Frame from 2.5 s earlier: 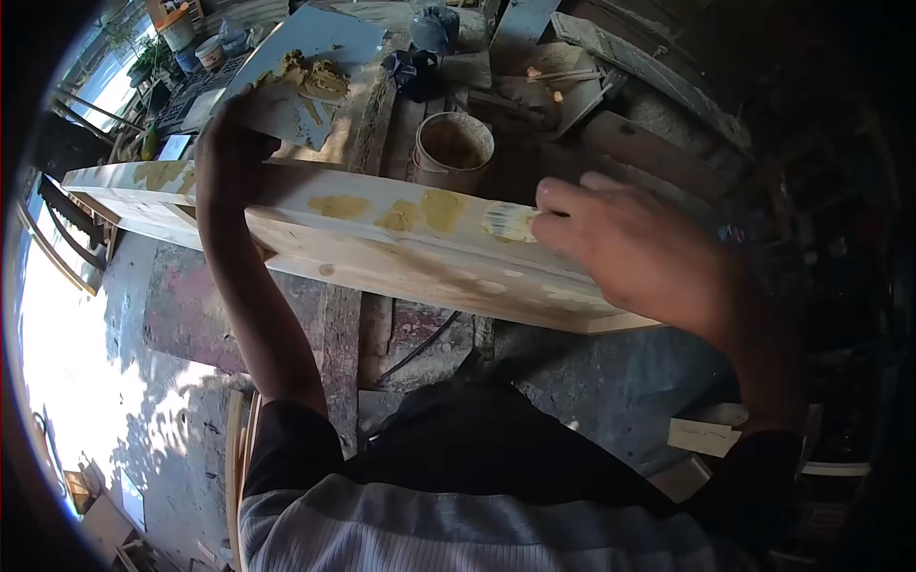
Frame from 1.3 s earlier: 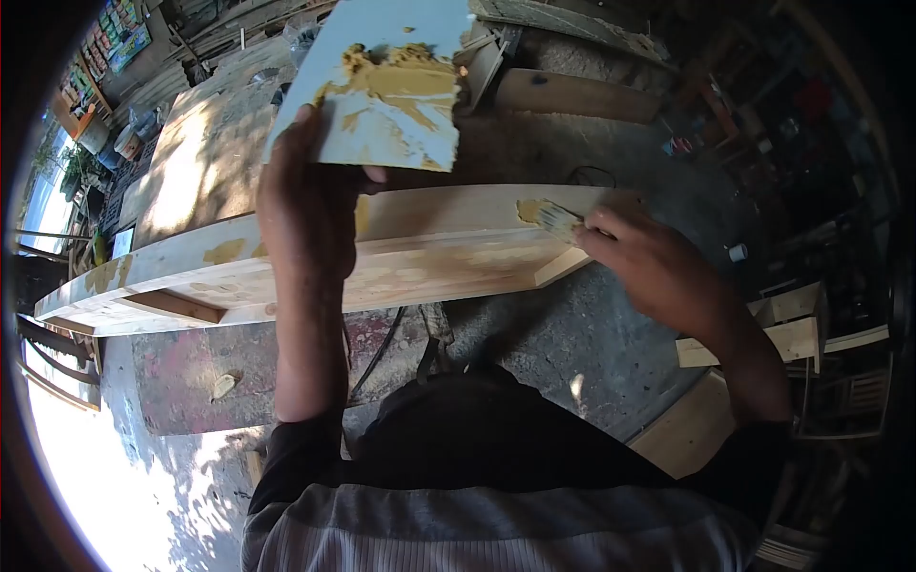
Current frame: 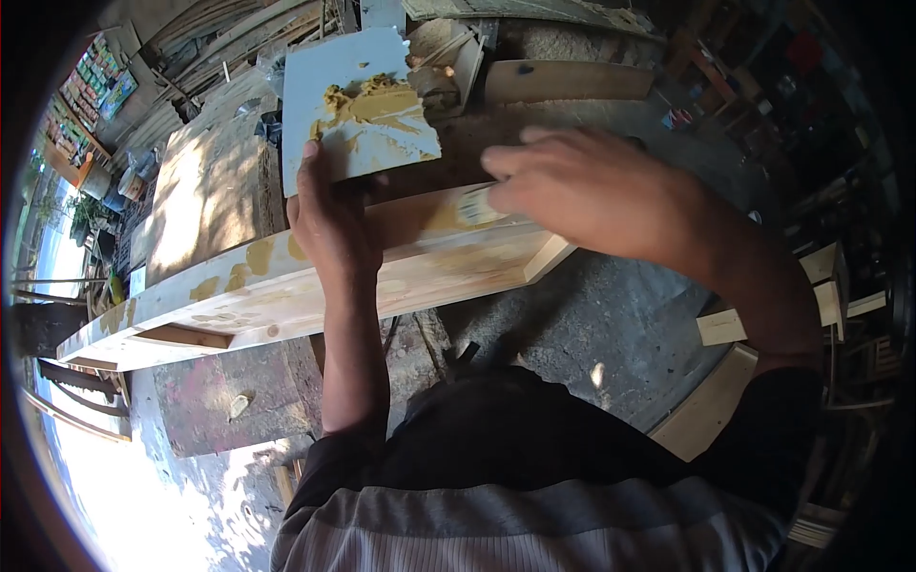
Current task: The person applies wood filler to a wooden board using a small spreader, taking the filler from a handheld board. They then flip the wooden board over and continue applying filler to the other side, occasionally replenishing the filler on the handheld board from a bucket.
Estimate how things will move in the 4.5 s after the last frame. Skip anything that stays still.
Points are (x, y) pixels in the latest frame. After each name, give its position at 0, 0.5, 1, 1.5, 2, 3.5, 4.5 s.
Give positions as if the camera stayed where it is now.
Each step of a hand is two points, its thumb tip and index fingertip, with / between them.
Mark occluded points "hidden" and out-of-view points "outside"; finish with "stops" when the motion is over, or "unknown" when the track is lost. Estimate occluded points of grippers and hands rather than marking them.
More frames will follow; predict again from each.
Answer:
small putty knife: (484, 204) (630, 156) (548, 247) (553, 253) (530, 242) (640, 181) (572, 160)
white palette board with filler: (358, 109) (363, 109) (363, 114) (362, 113) (370, 114) (378, 114) (395, 96)
left hand: (308, 143)/(349, 143) (305, 151)/(332, 144) (312, 153)/(331, 149) (316, 151)/(331, 146) (317, 149)/(341, 146) (320, 143)/(342, 141) (330, 141)/(340, 129)
right hand: (538, 188)/(505, 192) (669, 183)/(659, 162) (578, 225)/(567, 213) (574, 239)/(561, 211) (564, 216)/(552, 203) (683, 208)/(662, 193) (622, 167)/(608, 157)

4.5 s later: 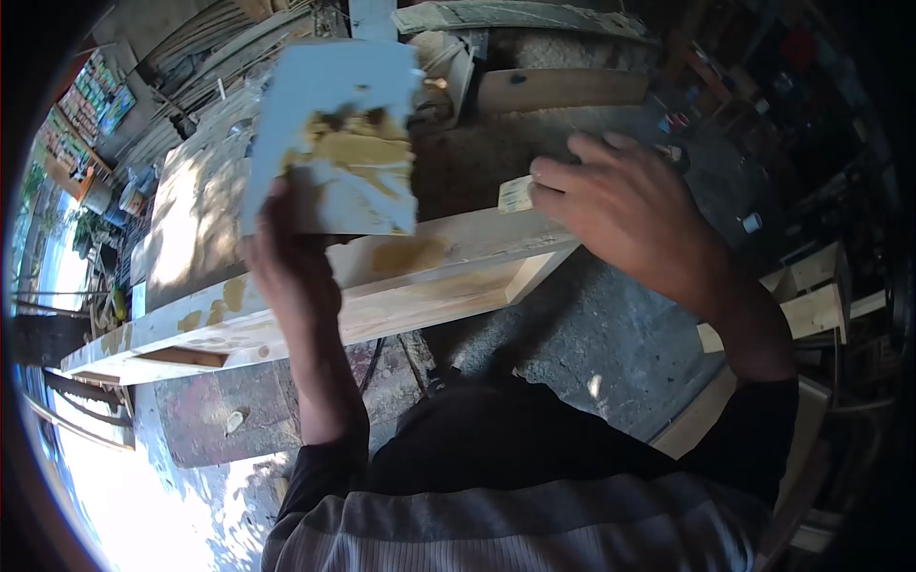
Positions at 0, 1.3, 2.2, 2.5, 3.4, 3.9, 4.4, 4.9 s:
small putty knife: (521, 193) (610, 194) (598, 225) (594, 207) (601, 152) (613, 215) (618, 217) (597, 216)
white palette board with filler: (338, 140) (302, 173) (283, 168) (366, 150) (520, 125) (238, 203) (164, 371) (169, 346)
left hand: (275, 195)/(291, 176) (249, 227)/(266, 204) (275, 231)/(260, 215) (304, 198)/(314, 191) (490, 157)/(470, 145) (226, 288)/(222, 272) (220, 388)/(194, 419) (206, 410)/(192, 402)
right hand: (578, 197)/(562, 187) (633, 201)/(624, 196) (643, 234)/(630, 224) (647, 216)/(632, 209) (657, 176)/(637, 163) (653, 223)/(636, 219) (650, 224)/(637, 219) (642, 224)/(628, 218)

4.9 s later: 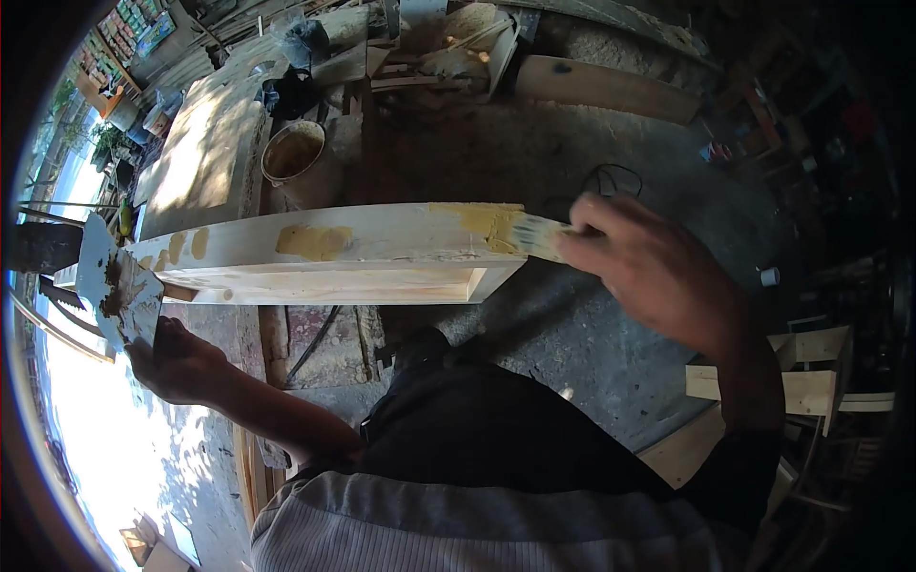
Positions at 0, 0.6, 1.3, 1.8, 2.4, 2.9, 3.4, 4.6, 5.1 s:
small putty knife: (544, 237) (547, 224) (396, 224) (360, 255) (378, 386) (324, 429) (322, 371) (307, 306) (296, 302)
white palette board with filler: (119, 286) (109, 293) (107, 320) (120, 313) (300, 402) (298, 416) (229, 429) (184, 398) (200, 420)
left hand: (138, 348)/(132, 338) (135, 338)/(130, 340) (133, 359)/(125, 364) (133, 370)/(131, 356) (268, 401)/(282, 402) (278, 424)/(297, 430) (221, 453)/(236, 447) (173, 412)/(189, 416) (192, 439)/(208, 440)
right hand: (604, 262)/(587, 250) (610, 238)/(586, 234) (484, 232)/(453, 229) (465, 288)/(421, 269) (392, 406)/(392, 390) (356, 442)/(337, 429) (335, 384)/(328, 365) (317, 309)/(307, 297) (306, 302)/(299, 300)

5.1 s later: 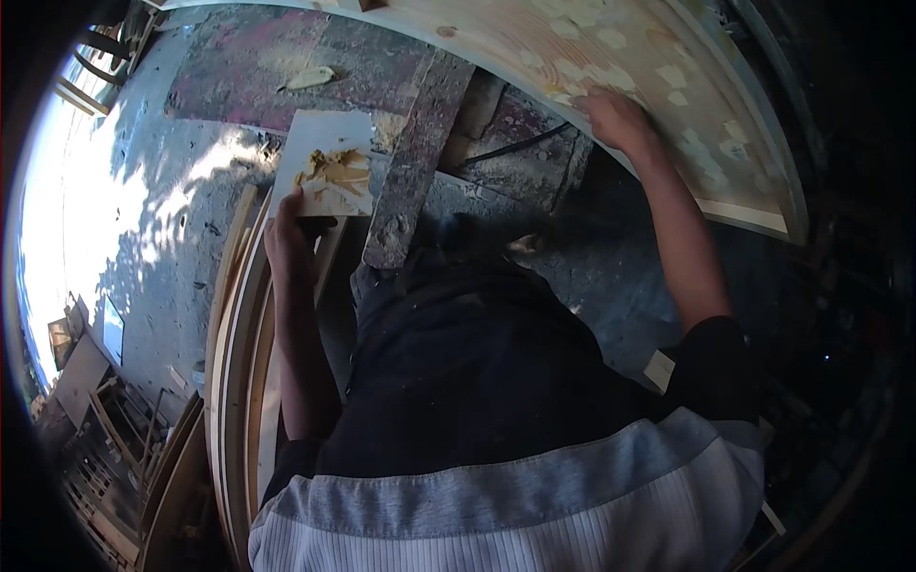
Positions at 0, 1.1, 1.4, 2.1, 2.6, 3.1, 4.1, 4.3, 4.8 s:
small putty knife: (575, 103) (562, 98) (574, 104) (455, 41) (467, 44) (277, 75) (451, 33) (406, 11) (429, 23)
white palette board with filler: (328, 163) (303, 215) (312, 185) (292, 150) (229, 117) (253, 86) (165, 129) stops
left hand: (295, 191)/(317, 201) (284, 241)/(304, 234) (285, 212)/(309, 215) (269, 182)/(291, 191) (218, 140)/(239, 154) (239, 101)/(263, 125) (156, 162)/(173, 158) (159, 159)/(177, 155) (155, 154)/(175, 151)
right hand: (598, 114)/(577, 103) (594, 111)/(573, 102) (603, 124)/(589, 118) (474, 60)/(465, 49) (490, 45)/(488, 46) (313, 88)/(293, 77) (463, 31)/(457, 32) (430, 22)/(423, 23) (448, 22)/(441, 22)

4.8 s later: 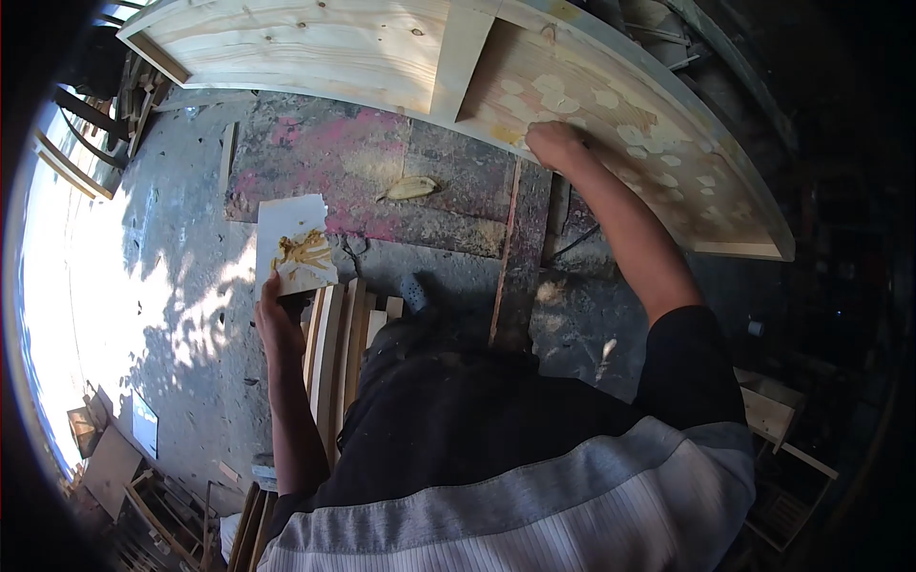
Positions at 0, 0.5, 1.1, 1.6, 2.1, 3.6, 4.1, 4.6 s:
small putty knife: (522, 140) (572, 164) (580, 208) (587, 304) (621, 279) (529, 185) (506, 223) (500, 239)
white palette board with filler: (295, 245) (298, 255) (367, 223) (527, 265) (542, 259) (542, 259) (542, 259) hidden
long framed wooden board: (508, 79) (508, 79) (508, 79) (508, 79) (508, 79) (475, 111) (461, 126) (462, 153)
left hand: (272, 275)/(290, 270) (273, 282)/(292, 277) (339, 260)/(346, 259) (503, 262)/(489, 266) (399, 87)/(388, 45) (375, 29)/(364, 19) (365, 44)/(358, 34) (384, 59)/(384, 48)
right hand: (541, 141)/(531, 138) (590, 169)/(584, 167) (599, 223)/(591, 212) (573, 302)/(568, 309) (602, 274)/(598, 281) (497, 176)/(515, 180) (477, 212)/(488, 224) (471, 230)/(474, 243)

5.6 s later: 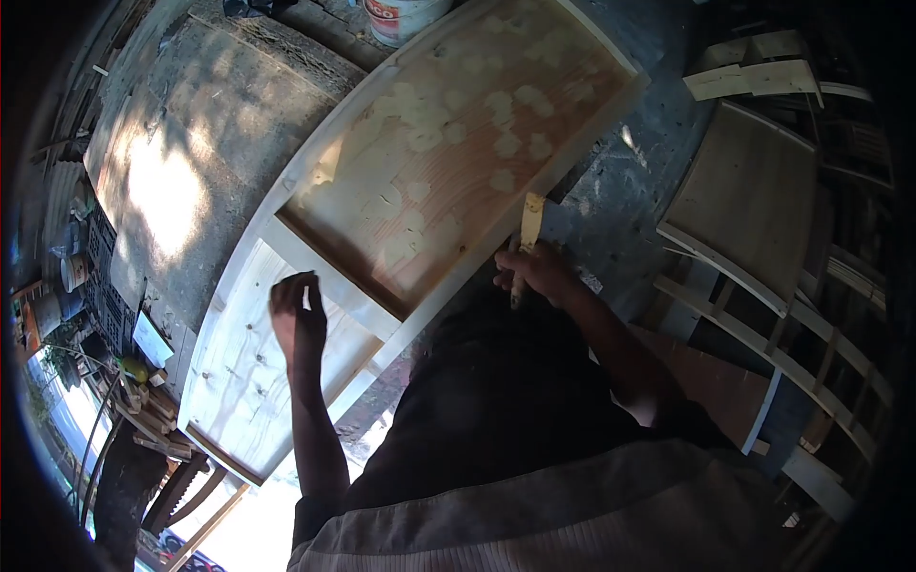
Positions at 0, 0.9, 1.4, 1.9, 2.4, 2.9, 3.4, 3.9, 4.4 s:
small putty knife: (528, 233) (656, 231) (654, 165) (583, 55) (478, 50) (431, 63) (420, 73) (473, 31) (514, 20)
white palette board with filler: hidden (572, 235) (572, 274) (517, 195) (518, 136) (492, 188) (486, 194) (487, 193) (493, 189)
left hand: (316, 283)/(311, 276) (562, 272)/(561, 267) (561, 317)/(557, 305) (533, 223)/(513, 217) (533, 169)/(511, 171) (513, 214)/(497, 212) (508, 218)/(495, 211) (505, 217)/(490, 213) (510, 205)/(496, 205)
right hand: (501, 257)/(505, 259) (672, 239)/(656, 238) (668, 166)/(648, 169) (602, 61)/(583, 57) (501, 44)/(480, 45) (440, 51)/(440, 53) (437, 56)/(431, 56) (489, 23)/(480, 25) (535, 9)/(515, 14)

